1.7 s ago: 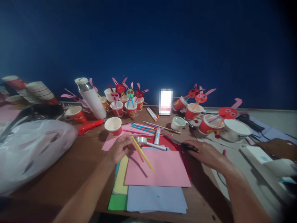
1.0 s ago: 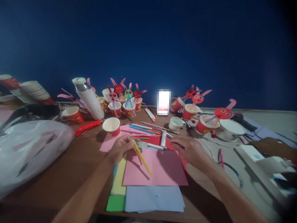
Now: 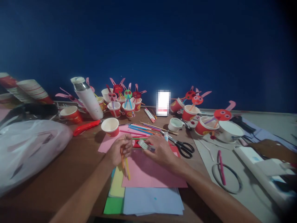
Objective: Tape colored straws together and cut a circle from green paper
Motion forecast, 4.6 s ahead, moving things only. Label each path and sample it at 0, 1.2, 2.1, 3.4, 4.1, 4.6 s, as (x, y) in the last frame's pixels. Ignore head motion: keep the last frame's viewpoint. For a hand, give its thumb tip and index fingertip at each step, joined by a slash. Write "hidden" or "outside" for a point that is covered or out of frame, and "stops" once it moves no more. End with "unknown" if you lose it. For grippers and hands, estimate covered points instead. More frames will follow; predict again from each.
bunch of yellow, orange and pale pink straws: (125, 161) (132, 142) (126, 150) (129, 154) stops
small roll of clear tape: (143, 145) (149, 142) (146, 142) (145, 143) (146, 143) (145, 140)
left hand: (131, 142)/(130, 140) (145, 144)/(143, 142) (142, 139)/(139, 141) (141, 138)/(138, 141) (144, 140)/(140, 142) (139, 136)/(135, 140)

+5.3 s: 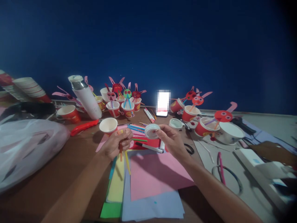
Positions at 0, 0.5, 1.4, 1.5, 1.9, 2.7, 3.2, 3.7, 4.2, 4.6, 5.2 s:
bunch of yellow, orange and pale pink straws: (124, 153) (126, 155) (127, 154) (127, 153) (128, 153) (129, 154) (131, 156) (141, 141) (143, 148) (143, 149) (148, 153)
small roll of clear tape: (152, 131) (153, 131) (157, 125) (157, 126) (157, 129) (154, 132) stops
left hand: (131, 132)/(128, 136) (134, 133)/(132, 137) (129, 131)/(132, 133) (129, 130)/(133, 132) (127, 128)/(133, 132) (128, 129)/(132, 131) (127, 130)/(132, 131) (135, 135)/(137, 138) (139, 138)/(138, 140) (140, 139)/(139, 141) (143, 144)/(142, 146)
right hand: (157, 131)/(154, 131) (157, 130)/(155, 130) (161, 127)/(160, 126) (161, 128)/(160, 127) (158, 131)/(161, 131) (156, 136)/(158, 131) (137, 160)/(138, 164) (146, 147)/(147, 151) (144, 150)/(146, 154) (144, 150)/(146, 153) (148, 149)/(150, 152)

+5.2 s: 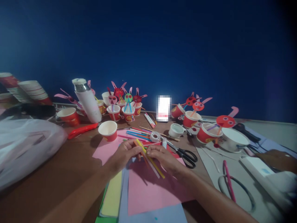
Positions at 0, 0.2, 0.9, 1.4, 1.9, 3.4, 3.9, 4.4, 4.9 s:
bunch of yellow, orange and pale pink straws: (148, 159) (148, 159) (149, 158) (145, 156) (144, 155) (149, 152) (145, 145) (141, 144) (144, 144)
left hand: (143, 148)/(141, 150) (143, 149)/(142, 151) (144, 147)/(143, 149) (141, 143)/(138, 146) (145, 148)/(144, 152) (149, 159)/(146, 166) (146, 147)/(146, 153) (142, 145)/(142, 148) (146, 147)/(145, 151)
right hand: (148, 154)/(150, 157) (148, 155)/(150, 158) (147, 152)/(146, 159) (143, 156)/(144, 148) (146, 150)/(145, 155) (151, 145)/(152, 151) (151, 145)/(152, 146) (149, 151)/(146, 154) (159, 140)/(153, 144)

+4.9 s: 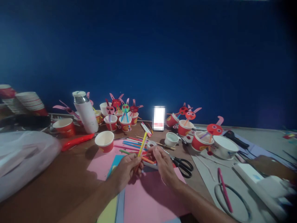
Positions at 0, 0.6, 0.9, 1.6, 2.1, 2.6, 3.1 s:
bunch of yellow, orange and pale pink straws: (141, 154) (146, 162) (148, 164) (148, 169) (148, 169) (139, 154) (141, 155)
left hand: (143, 157)/(142, 161) (145, 164)/(144, 171) (148, 165)/(146, 173) (149, 168)/(148, 177) (149, 167)/(148, 177) (140, 154)/(141, 159) (141, 156)/(144, 160)
right hand: (155, 149)/(149, 154) (149, 155)/(144, 157) (148, 154)/(145, 160) (145, 158)/(145, 164) (146, 157)/(146, 163) (144, 157)/(141, 157) (140, 160)/(140, 163)

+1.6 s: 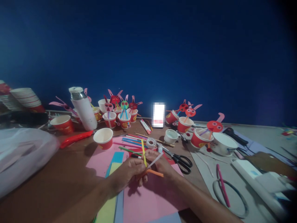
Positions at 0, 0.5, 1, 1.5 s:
bunch of yellow, orange and pale pink straws: (147, 166) (147, 166) (138, 151) (140, 152)
left hand: (148, 164)/(147, 174) (148, 164)/(147, 173) (139, 150)/(140, 156) (140, 153)/(143, 157)
right hand: (144, 155)/(144, 161) (145, 154)/(146, 159) (143, 154)/(141, 154) (139, 157)/(139, 160)

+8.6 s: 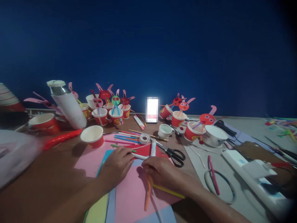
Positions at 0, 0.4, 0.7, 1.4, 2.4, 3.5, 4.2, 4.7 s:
bunch of yellow, orange and pale pink straws: (151, 185) (149, 185) (149, 186) (151, 186) (143, 173) (145, 169) stops
small roll of clear tape: (144, 139) (144, 139) (144, 139) (141, 134) (121, 147) (122, 149) (121, 149) (119, 147)
pink paper sheet: (147, 188) (147, 188) (147, 188) (147, 188) (151, 186) (151, 179) (152, 175) (152, 176)
left hand: (132, 159)/(137, 158) (130, 158)/(135, 156) (134, 149)/(138, 145) (143, 139)/(143, 127) (120, 153)/(121, 140) (121, 154)/(122, 141) (118, 154)/(121, 139) (118, 153)/(120, 138)
right hand: (149, 167)/(144, 171) (146, 168)/(143, 170) (147, 166)/(145, 170) (148, 170)/(146, 172) (133, 210)/(132, 200) (133, 204)/(129, 206) (138, 189)/(133, 193) (135, 196)/(132, 197)

